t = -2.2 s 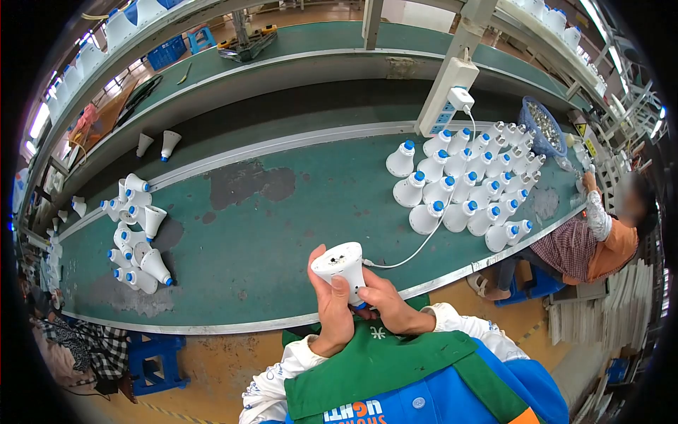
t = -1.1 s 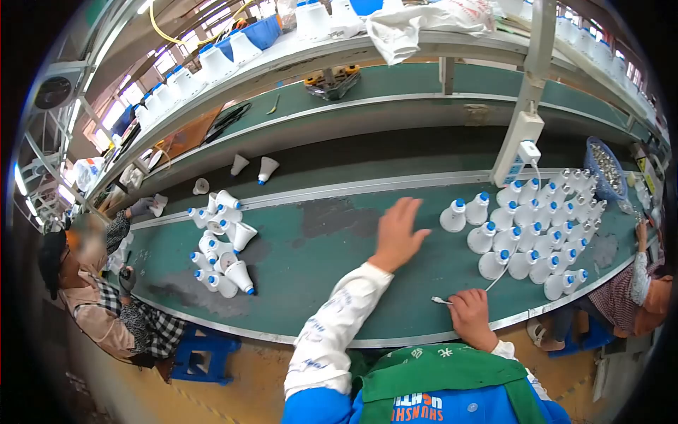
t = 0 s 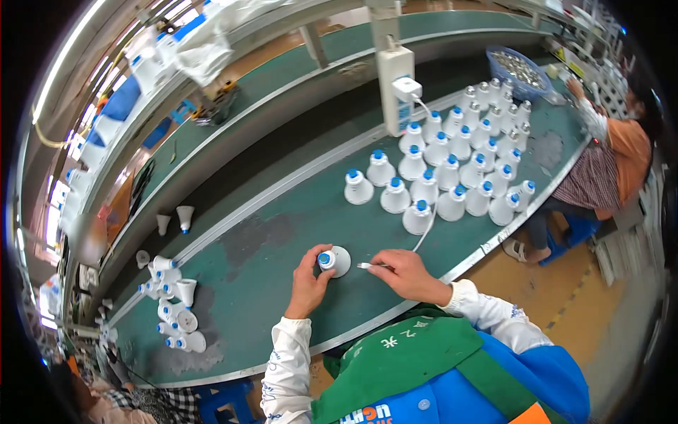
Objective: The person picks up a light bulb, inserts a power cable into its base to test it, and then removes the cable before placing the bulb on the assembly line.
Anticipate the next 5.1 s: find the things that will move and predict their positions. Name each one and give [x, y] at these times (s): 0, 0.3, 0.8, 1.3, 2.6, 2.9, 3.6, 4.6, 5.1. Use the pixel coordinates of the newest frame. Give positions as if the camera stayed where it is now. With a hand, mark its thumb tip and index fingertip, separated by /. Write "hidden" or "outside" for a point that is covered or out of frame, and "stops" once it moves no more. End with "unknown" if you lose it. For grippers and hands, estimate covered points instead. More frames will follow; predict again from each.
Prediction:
white power cable: [427, 231] [437, 222] [432, 225] [430, 220] [448, 228] [447, 227] [447, 225] [420, 231] [423, 232]
white bulb with blue cap: [335, 261] [345, 258] [349, 258] [348, 257] [351, 258] [350, 259] [350, 259] [367, 217] [367, 217]
left hand: [336, 273]/[326, 246] [341, 266]/[336, 245] [345, 267]/[341, 246] [345, 265]/[340, 245] [352, 259]/[343, 244] [351, 260]/[342, 244] [352, 261]/[344, 244] [217, 211]/[192, 209] unknown
right hand: [371, 270]/[375, 266] [370, 262]/[374, 262] [360, 262]/[366, 265] [357, 260]/[364, 263] [395, 272]/[401, 273] stops

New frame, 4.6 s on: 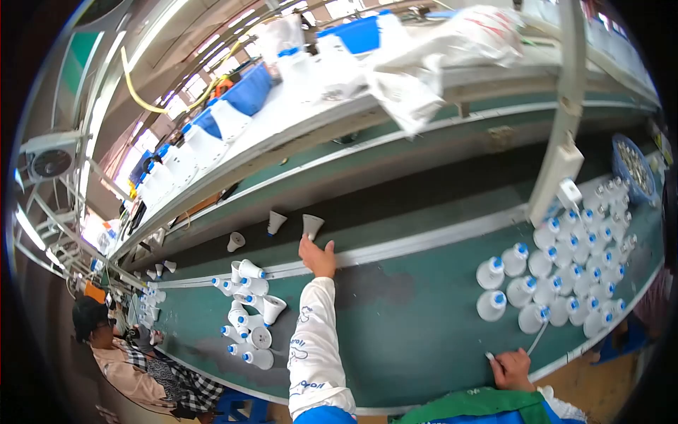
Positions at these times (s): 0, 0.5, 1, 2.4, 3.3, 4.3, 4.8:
white bulb with blue cap: [311, 226] [311, 239] [312, 252] [495, 357] stops
white bulb with blue cap: [275, 222] [283, 230] [293, 240] [335, 311] stops

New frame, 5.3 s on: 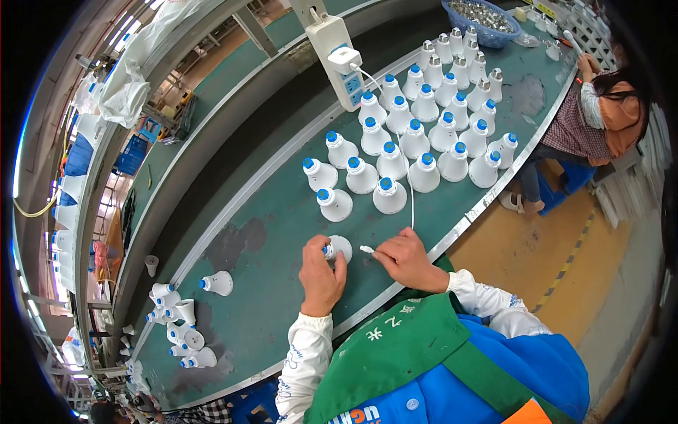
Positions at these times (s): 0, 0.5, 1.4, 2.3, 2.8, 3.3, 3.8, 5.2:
white power cable: [412, 204] [411, 204] [408, 203] [408, 210] [412, 203] [415, 203] [404, 204] [400, 210]
white bulb with blue cap: [337, 250] [336, 250] [323, 289] [180, 307] [57, 293] [62, 259] hidden hidden
white bulb with blue cap: [217, 283] [217, 283] [217, 283] [217, 283] [217, 283] [217, 283] [217, 283] [334, 259]
left hand: [340, 256]/[328, 241] [337, 258]/[325, 240] [312, 295]/[295, 272] [164, 313]/[158, 304] [58, 277]/[42, 288] [64, 258]/[58, 270] [229, 301]/[200, 271] [330, 272]/[325, 249]
right hand: [375, 255]/[384, 257] [375, 254]/[383, 256] [373, 255]/[379, 256] [376, 254]/[383, 256] [377, 245]/[381, 240] [378, 250]/[387, 244] [368, 258]/[375, 256] [348, 265]/[357, 265]

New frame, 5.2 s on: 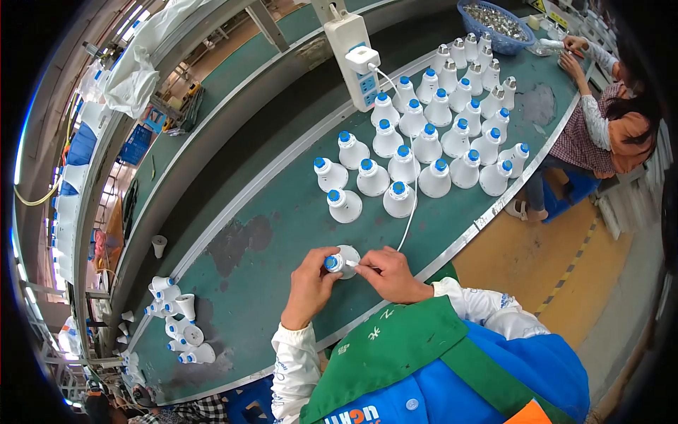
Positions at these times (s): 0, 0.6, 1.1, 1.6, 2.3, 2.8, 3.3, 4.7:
white power cable: [411, 215] [412, 210] [412, 211] [414, 209] [426, 210] [426, 209] [426, 209] [421, 210]
white bulb with blue cap: [342, 262] [342, 261] [342, 261] [343, 259] [344, 260] [345, 260] [345, 260] [331, 175]
left hand: [338, 274]/[334, 251] [337, 274]/[336, 250] [341, 274]/[337, 253] [348, 269]/[333, 252] [349, 264]/[333, 251] [347, 264]/[331, 251] [348, 264]/[332, 251] [238, 223]/[211, 213]
right hand: [357, 269]/[366, 269] [354, 265]/[361, 264] [352, 268]/[358, 264] [357, 267]/[364, 268] [390, 260]/[397, 263] stops

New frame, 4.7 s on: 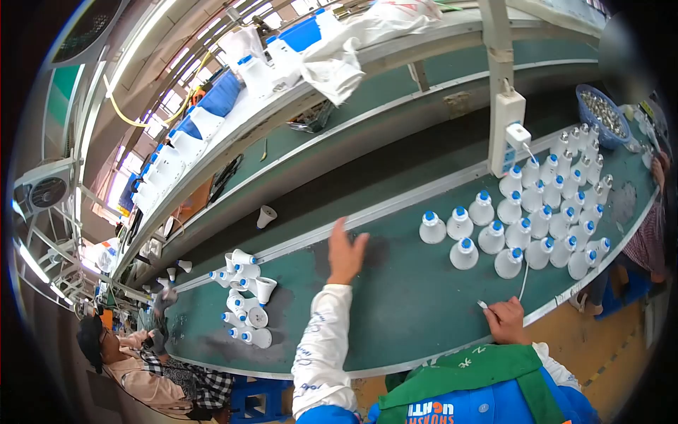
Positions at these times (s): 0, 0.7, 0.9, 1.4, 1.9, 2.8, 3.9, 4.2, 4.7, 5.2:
white bulb with blue cap: [266, 216] [270, 216] [295, 215] [444, 296] [456, 302] [452, 301] [447, 301] [446, 301] [446, 301] [439, 278]
left hand: [363, 237]/[341, 218] [275, 229]/[263, 218] [299, 228]/[288, 216] [421, 307]/[436, 292] [440, 309]/[447, 289] [440, 310]/[449, 292] [448, 304]/[442, 290] [448, 304]/[441, 289] [449, 304]/[441, 290] [445, 282]/[436, 265]
right hand: [487, 312]/[491, 313] [493, 314]/[496, 313] [488, 311]/[490, 310] [483, 312]/[487, 313] [465, 306]/[464, 309] [454, 304]/[455, 305] [485, 312]/[490, 316] stops

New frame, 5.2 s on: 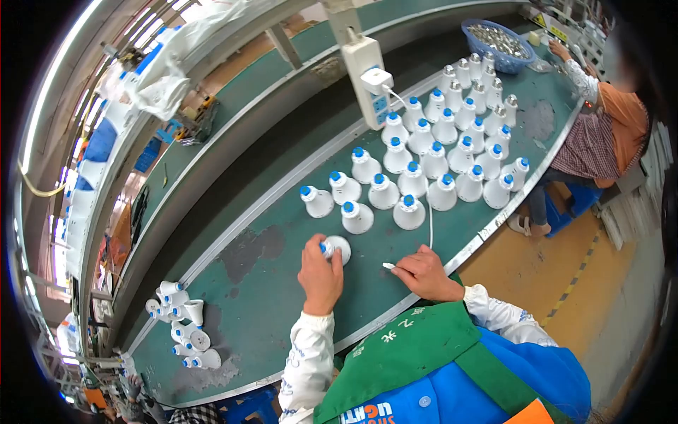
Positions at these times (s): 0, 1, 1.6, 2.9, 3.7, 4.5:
white power cable: [431, 220] [424, 223] [419, 223] [413, 226] [423, 215] [429, 218]
white bulb with blue cap: [335, 250] [328, 229] stops
white bulb with blue cap: [194, 311] [207, 302] [340, 287] [342, 283] stops
left hand: [339, 252]/[323, 238] [220, 310]/[202, 306] [340, 295]/[345, 272] [343, 292]/[338, 273] [347, 286]/[339, 279] [344, 284]/[337, 277]
right hand: [395, 271]/[403, 273] [392, 268]/[400, 271] [363, 280]/[369, 282] [348, 283]/[354, 283] [367, 269]/[374, 271] [385, 272]/[393, 274]

